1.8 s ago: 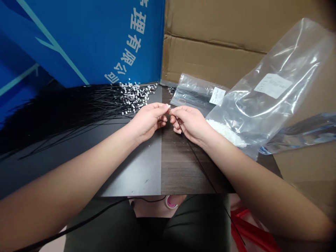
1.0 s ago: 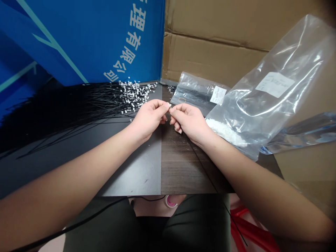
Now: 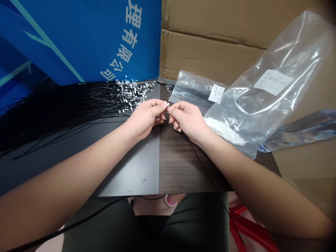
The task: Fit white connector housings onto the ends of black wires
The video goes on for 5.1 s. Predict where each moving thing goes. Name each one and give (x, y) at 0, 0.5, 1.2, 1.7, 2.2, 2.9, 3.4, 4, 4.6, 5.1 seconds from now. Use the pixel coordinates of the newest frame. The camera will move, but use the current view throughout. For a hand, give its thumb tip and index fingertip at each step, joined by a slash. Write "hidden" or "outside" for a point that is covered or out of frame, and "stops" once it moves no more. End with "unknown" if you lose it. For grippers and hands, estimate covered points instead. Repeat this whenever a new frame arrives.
small white connector housing: (168, 104) (167, 104) (167, 103) (168, 103) (167, 104) (162, 101) (165, 103) stops
left hand: (171, 105)/(166, 110) (171, 105)/(167, 110) (171, 103)/(168, 111) (171, 103)/(167, 109) (170, 103)/(167, 108) (166, 100)/(162, 106) (167, 102)/(166, 109) stops

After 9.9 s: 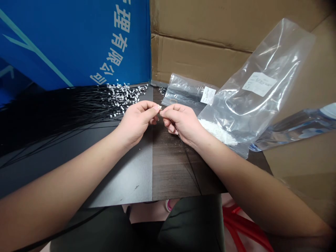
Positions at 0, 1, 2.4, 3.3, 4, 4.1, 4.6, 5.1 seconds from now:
thin black wire: (192, 169) (189, 170) (189, 171) (182, 164) (164, 166) (162, 167) (156, 168) (156, 169)
left hand: (164, 109)/(160, 113) (164, 110)/(160, 114) (161, 109)/(158, 114) (161, 113)/(155, 118) (164, 112)/(160, 117) (163, 112)/(160, 116) (162, 114)/(160, 117) (164, 118)/(162, 121)
right hand: (160, 113)/(166, 116) (160, 114)/(165, 116) (158, 113)/(162, 117) (162, 112)/(159, 109) (164, 108)/(162, 110) (164, 107)/(163, 110) (163, 110)/(162, 112) (164, 113)/(166, 117)

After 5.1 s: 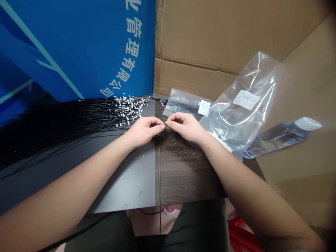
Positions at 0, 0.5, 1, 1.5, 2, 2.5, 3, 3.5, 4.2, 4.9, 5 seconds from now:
thin black wire: (159, 175) (162, 174) (159, 175) (158, 176) (156, 176) (151, 174) (151, 174) (151, 174) (153, 175) stops
left hand: (166, 128)/(164, 130) (167, 128)/(164, 130) (165, 128)/(163, 130) (162, 129)/(163, 131) (163, 129)/(163, 131) (163, 127)/(162, 130) (162, 125)/(161, 128) (163, 126)/(162, 129) (163, 125)/(162, 128) (161, 125)/(160, 124) (161, 124)/(160, 123)

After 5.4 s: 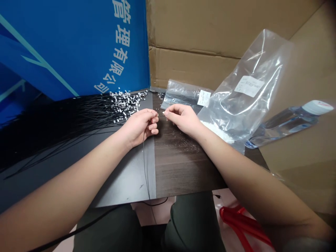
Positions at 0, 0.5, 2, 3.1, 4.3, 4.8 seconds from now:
thin black wire: (145, 168) (148, 167) (140, 169) (126, 169) (131, 164) (143, 164)
small white connector housing: (164, 113) (165, 112) (160, 115) (166, 124) stops
left hand: (160, 115)/(155, 115) (160, 118)/(158, 113) (163, 118)/(162, 124) (160, 120)/(160, 123) (163, 115)/(160, 120) (168, 121)/(165, 127)
right hand: (164, 113)/(167, 116) (165, 114)/(167, 117) (161, 116)/(161, 117) (165, 108)/(170, 112) (166, 104)/(164, 105) (166, 104)/(165, 106)

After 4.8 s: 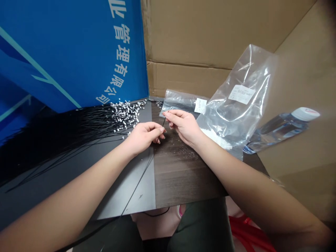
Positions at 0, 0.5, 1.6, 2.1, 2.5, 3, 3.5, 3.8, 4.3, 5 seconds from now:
thin black wire: (143, 174) (152, 174) (155, 175) (155, 175) (155, 175) (155, 174) (158, 175) (158, 175) (170, 176) (178, 177)
right hand: (164, 114)/(164, 115) (164, 114)/(166, 115) (166, 114)/(167, 116) (166, 114)/(168, 116) (166, 114)/(168, 115) (166, 113)/(168, 114) (164, 114)/(164, 116) (164, 114)/(164, 116) (168, 112)/(169, 114) (171, 109)/(172, 113)

